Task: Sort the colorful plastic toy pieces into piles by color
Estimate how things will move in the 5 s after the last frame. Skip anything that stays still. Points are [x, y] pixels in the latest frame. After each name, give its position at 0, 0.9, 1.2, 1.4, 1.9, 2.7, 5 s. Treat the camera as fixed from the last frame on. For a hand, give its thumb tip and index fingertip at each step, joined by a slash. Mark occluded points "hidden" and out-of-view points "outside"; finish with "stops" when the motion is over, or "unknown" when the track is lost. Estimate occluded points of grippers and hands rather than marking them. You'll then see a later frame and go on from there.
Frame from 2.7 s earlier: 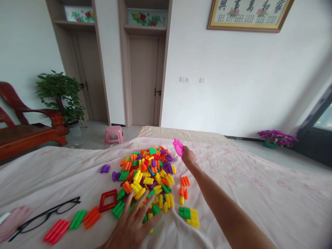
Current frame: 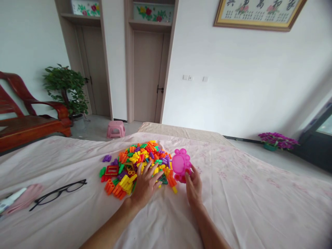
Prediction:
pink paw-shaped plastic tray: [181, 164] [110, 163] [86, 163] stops
small orange block: [172, 181] [175, 181] [172, 179] [172, 179] [168, 179] [165, 184] [195, 166]
right hand: [187, 171]/[190, 164] [173, 183]/[175, 178] [172, 183]/[172, 178] [172, 181]/[171, 177] [167, 182]/[167, 175] [163, 186]/[164, 184] [196, 167]/[195, 162]

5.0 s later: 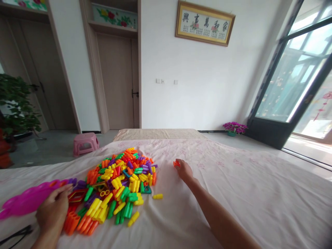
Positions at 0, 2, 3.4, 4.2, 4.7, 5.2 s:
small orange block: [176, 164] [182, 156] stops
small orange block: hidden [172, 162] [180, 157] stops
yellow ridged block: [154, 169] [154, 169] [156, 171] [161, 170] [198, 159] [199, 158]
right hand: [177, 165]/[176, 160] [171, 165]/[171, 159] [159, 176]/[153, 168] [164, 174]/[162, 167] [199, 162]/[201, 158] [199, 164]/[197, 159]

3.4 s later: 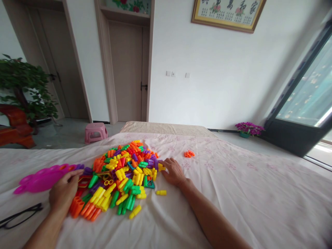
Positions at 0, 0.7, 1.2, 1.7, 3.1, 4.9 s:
yellow ridged block: [161, 167] [166, 166] [208, 159] stops
yellow ridged block: hidden hidden hidden hidden [164, 173] [206, 160]
right hand: [164, 172]/[158, 163] [169, 171]/[167, 163] [208, 162]/[210, 157] [207, 164]/[205, 159] [164, 177]/[159, 170] [189, 160]/[187, 158]

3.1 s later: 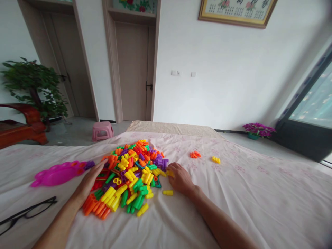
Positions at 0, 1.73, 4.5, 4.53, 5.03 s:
yellow ridged block: [170, 173] [213, 161] stops
yellow single peg piece: [168, 192] [168, 192] [194, 157] [198, 158] [213, 163]
right hand: [171, 177]/[165, 170] [196, 161]/[193, 159] [197, 161]/[196, 161] [201, 161]/[200, 160] [217, 164]/[218, 164]

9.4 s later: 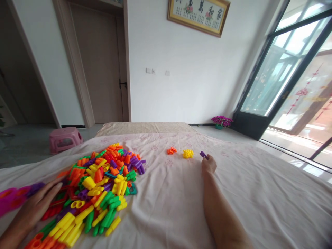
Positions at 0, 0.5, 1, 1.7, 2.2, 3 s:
small purple block: hidden hidden [141, 165] [145, 164] [144, 167] [148, 163]
right hand: [205, 158]/[206, 155] [187, 153]/[185, 149] [141, 173]/[144, 168] [153, 166]/[151, 164] [146, 171]/[145, 166] [151, 165]/[151, 166]

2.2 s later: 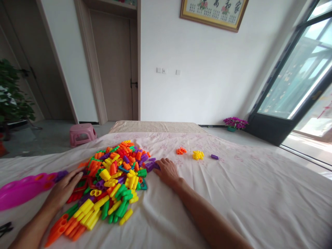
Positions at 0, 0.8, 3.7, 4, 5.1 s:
small purple block: [155, 165] [159, 162] [212, 156] stops
small purple block: hidden hidden [163, 167] [163, 167] [216, 159]
right hand: [156, 169]/[156, 164] [161, 164]/[161, 165] [212, 160]/[211, 154] [181, 160]/[177, 157] [215, 160]/[218, 157]

